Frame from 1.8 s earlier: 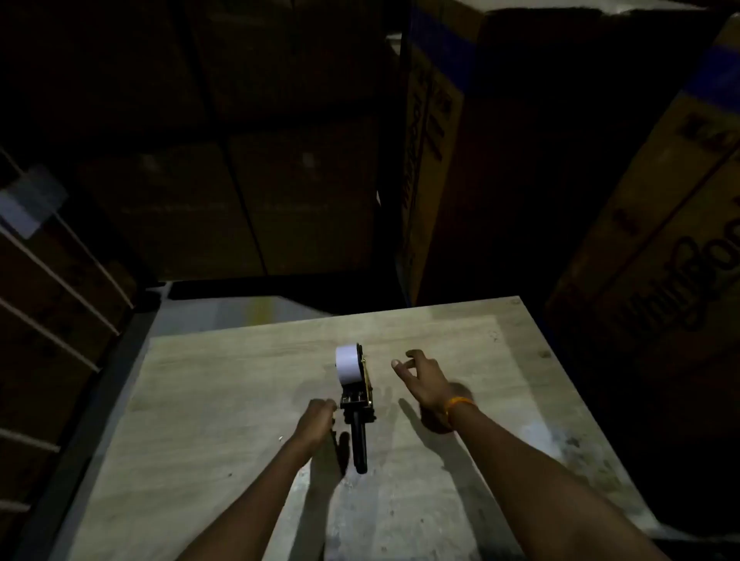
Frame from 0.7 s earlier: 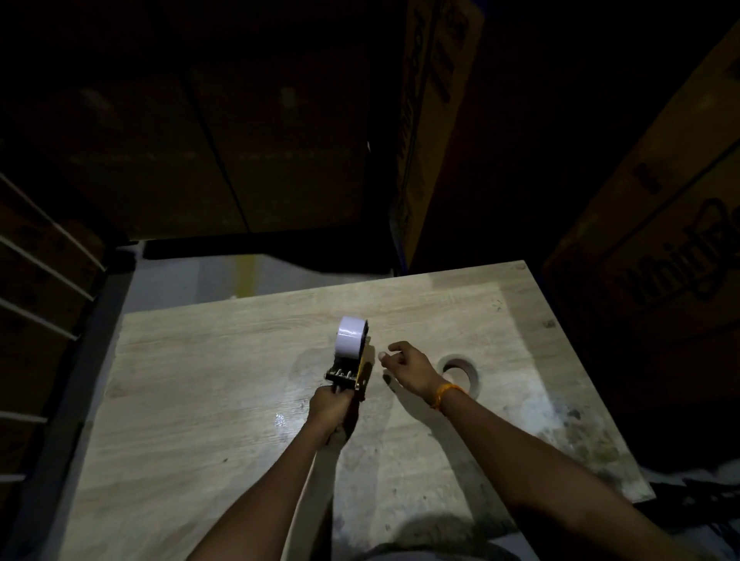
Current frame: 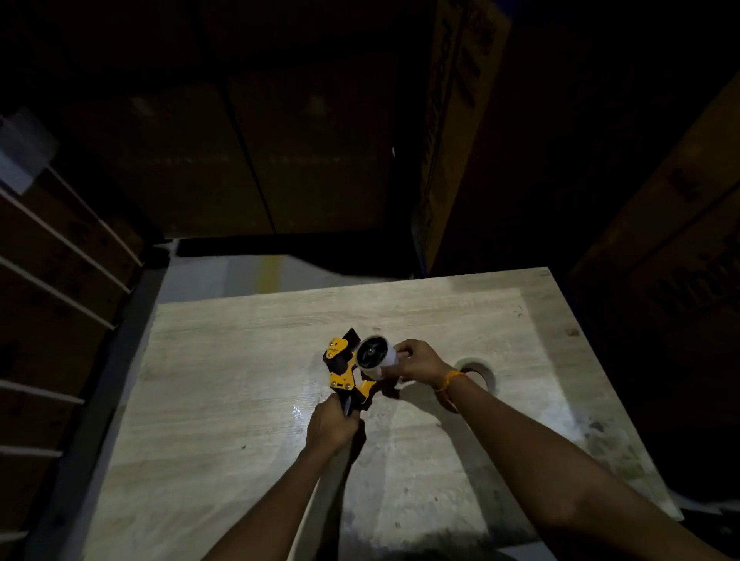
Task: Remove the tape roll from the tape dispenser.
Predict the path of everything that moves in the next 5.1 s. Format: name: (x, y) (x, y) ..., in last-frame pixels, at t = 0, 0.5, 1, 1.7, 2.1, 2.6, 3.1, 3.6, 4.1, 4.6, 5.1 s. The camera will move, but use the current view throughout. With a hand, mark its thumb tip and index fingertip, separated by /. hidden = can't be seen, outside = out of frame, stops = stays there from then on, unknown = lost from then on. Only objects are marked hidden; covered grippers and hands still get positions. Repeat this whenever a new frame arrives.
used-up whitish tape roll core: (376, 356) (382, 370) (379, 372) (382, 375) (378, 377) (375, 376) (374, 374) (383, 376) (383, 376) (382, 374) (378, 373)
left hand: (360, 410)/(349, 408) (357, 422)/(342, 411) (351, 418)/(334, 405) (350, 415)/(334, 404) (354, 411)/(338, 407) (355, 419)/(338, 406) (350, 418)/(338, 407) (350, 421)/(337, 405) (352, 423)/(337, 402) (359, 417)/(341, 404) (351, 424)/(329, 396)
right hand: (381, 376)/(395, 361) (379, 401)/(389, 366) (382, 405)/(387, 368) (388, 410)/(386, 363) (387, 395)/(380, 368) (382, 406)/(383, 350) (383, 418)/(383, 360) (394, 375)/(402, 387) (392, 375)/(403, 390) (396, 374)/(409, 380) (371, 395)/(386, 358)

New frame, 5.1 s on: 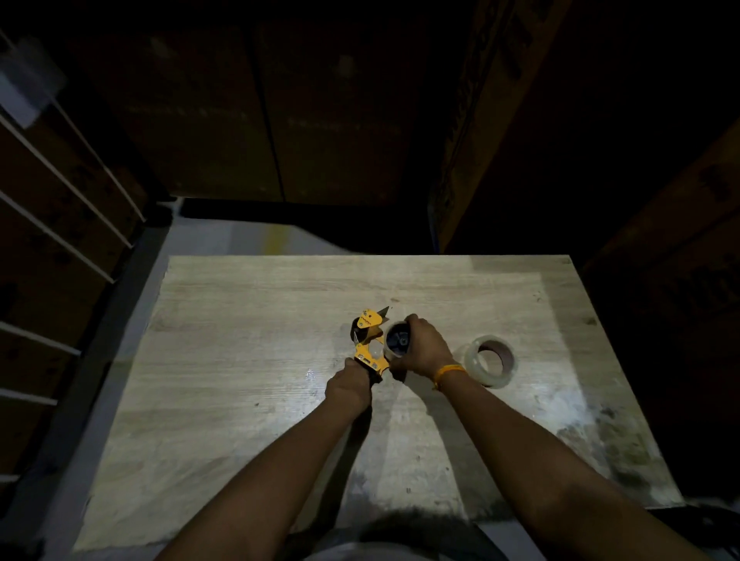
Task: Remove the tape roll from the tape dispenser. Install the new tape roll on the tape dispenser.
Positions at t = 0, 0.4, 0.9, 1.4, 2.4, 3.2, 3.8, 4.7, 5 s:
used-up whitish tape roll core: (399, 341) (400, 346) (402, 342) (402, 336) (424, 322) (479, 305) stops
full clear tape roll: (491, 361) (491, 361) (491, 361) (491, 361) (491, 361) (491, 361) (486, 359) (416, 343) (409, 336)
left hand: (365, 390)/(344, 362) (363, 384)/(345, 364) (366, 385)/(347, 368) (371, 383)/(351, 368) (377, 386)/(356, 365) (376, 385)/(359, 362) (373, 396)/(355, 374) (369, 408)/(345, 393) (368, 408)/(346, 393)
right hand: (390, 362)/(406, 328) (396, 367)/(403, 333) (393, 363)/(403, 329) (388, 354)/(407, 327) (411, 335)/(430, 304) (471, 316)/(499, 301) (471, 378)/(486, 352) (404, 358)/(426, 322) (392, 354)/(418, 323)

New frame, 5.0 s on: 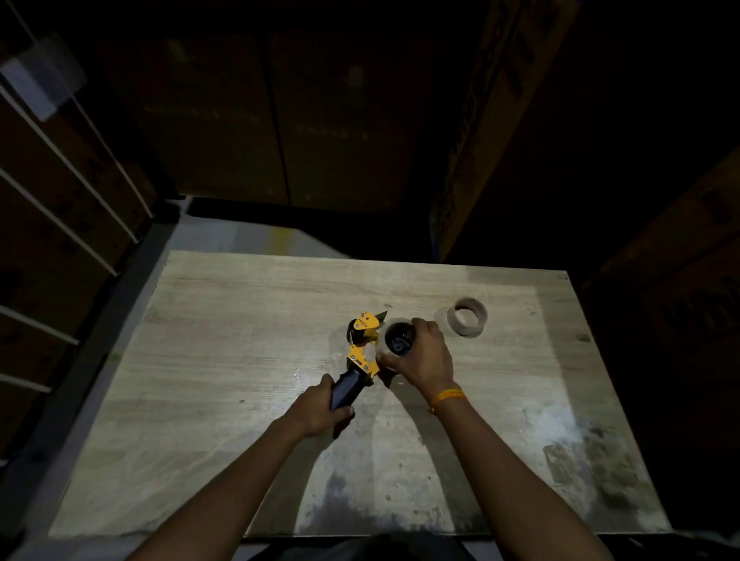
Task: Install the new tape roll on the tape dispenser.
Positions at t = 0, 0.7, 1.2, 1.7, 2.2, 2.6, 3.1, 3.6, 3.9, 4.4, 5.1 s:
left hand: (353, 411)/(332, 395) (353, 411)/(335, 392) (359, 416)/(339, 392) (354, 409)/(342, 391) (359, 394)/(348, 390) (356, 390)/(350, 405) (362, 399)/(351, 415) (362, 399)/(353, 410) (362, 398)/(356, 410) (377, 395)/(374, 397) (374, 391)/(371, 385)
right hand: (379, 358)/(408, 329) (364, 356)/(407, 341) (380, 358)/(394, 363) (354, 360)/(354, 347) (401, 353)/(397, 344) (411, 359)/(408, 354) (392, 352)/(384, 349) (385, 360)/(390, 353) (391, 368)/(390, 349) (376, 360)/(378, 331) (377, 353)/(373, 345)

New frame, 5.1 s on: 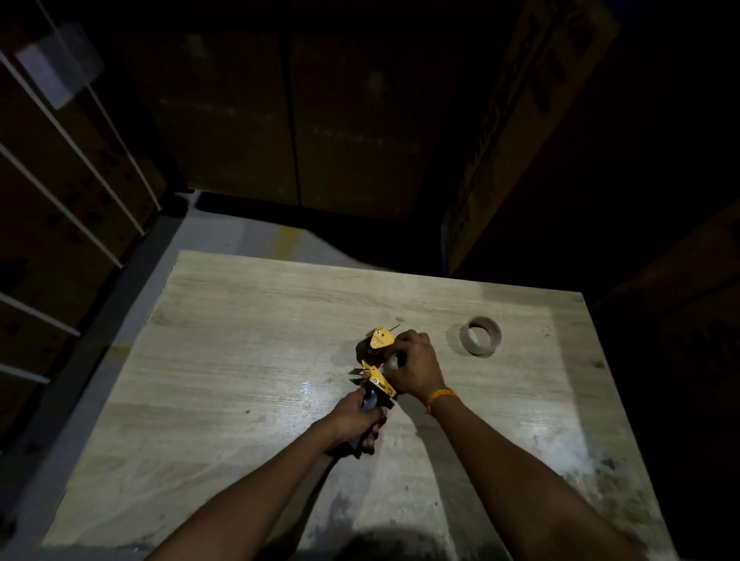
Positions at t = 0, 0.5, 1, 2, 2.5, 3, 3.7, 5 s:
yellow and black tape dispenser: (376, 379) (380, 377) (385, 371) (390, 362) (389, 371) (389, 380) (387, 389) (383, 401)
full clear tape roll: (399, 357) (400, 361) (411, 357) (395, 349) (391, 355) (393, 365) (391, 377) (386, 388)
left hand: (384, 411)/(381, 403) (386, 408)/(384, 398) (389, 401)/(386, 392) (393, 391)/(377, 381) (395, 398)/(385, 385) (392, 411)/(383, 402) (386, 422)/(380, 413) (382, 433)/(377, 423)
right hand: (388, 370)/(385, 362) (385, 369)/(388, 363) (389, 350)/(390, 352) (401, 335)/(402, 335) (405, 329)/(403, 333) (417, 330)/(414, 331) (405, 330)/(411, 338) (400, 345)/(404, 341)

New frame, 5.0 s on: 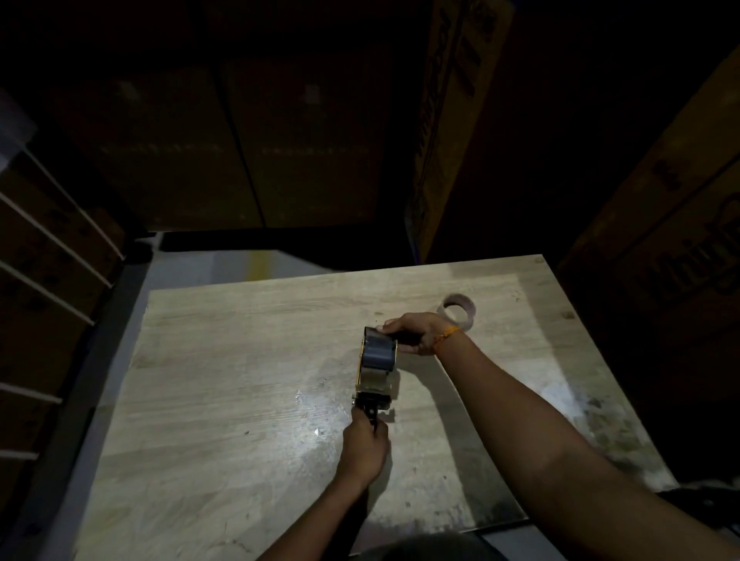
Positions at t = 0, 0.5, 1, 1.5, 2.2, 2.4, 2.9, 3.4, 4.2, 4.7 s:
yellow and black tape dispenser: (375, 391) (374, 388) (372, 387) (375, 385) (371, 372) (371, 371) (372, 371) (366, 366) (362, 349) (353, 366)
full clear tape roll: (375, 378) (375, 377) (373, 375) (377, 370) (373, 352) (373, 350) (371, 351) (366, 348) (381, 327) (366, 333)
left hand: (379, 421)/(373, 413) (378, 419)/(373, 412) (378, 419)/(373, 414) (388, 411)/(387, 418) (386, 392)/(389, 404) (384, 392)/(387, 403) (385, 395)/(390, 407) (382, 390)/(383, 389) (372, 394)/(373, 393) (366, 399)/(354, 414)
right hand: (380, 335)/(383, 330) (376, 335)/(376, 324) (380, 306)/(383, 312) (391, 308)/(395, 318) (375, 367)/(390, 367) (376, 361)/(389, 368) (380, 347)/(389, 360) (364, 391)/(370, 406) (355, 365)/(368, 386) (363, 374)/(380, 389)

